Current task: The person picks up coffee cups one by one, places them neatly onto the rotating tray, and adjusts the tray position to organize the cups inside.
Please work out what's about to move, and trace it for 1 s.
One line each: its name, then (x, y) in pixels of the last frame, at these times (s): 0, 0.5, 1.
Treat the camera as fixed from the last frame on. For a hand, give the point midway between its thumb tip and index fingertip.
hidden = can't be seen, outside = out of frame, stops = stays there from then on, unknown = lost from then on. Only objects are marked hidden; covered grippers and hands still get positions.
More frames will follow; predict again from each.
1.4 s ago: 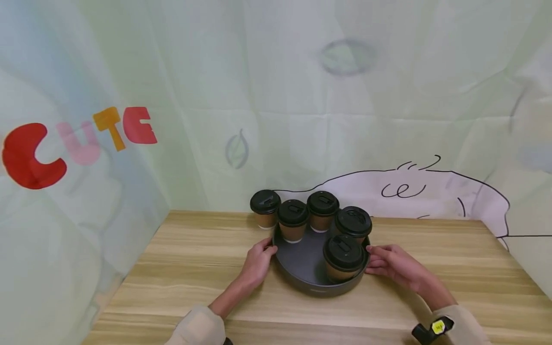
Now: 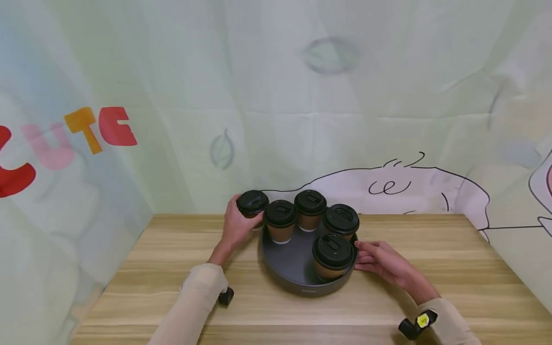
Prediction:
brown paper coffee cup with black lid: (252, 207) (244, 214) (264, 228)
left hand: (243, 203) (235, 209) (254, 222)

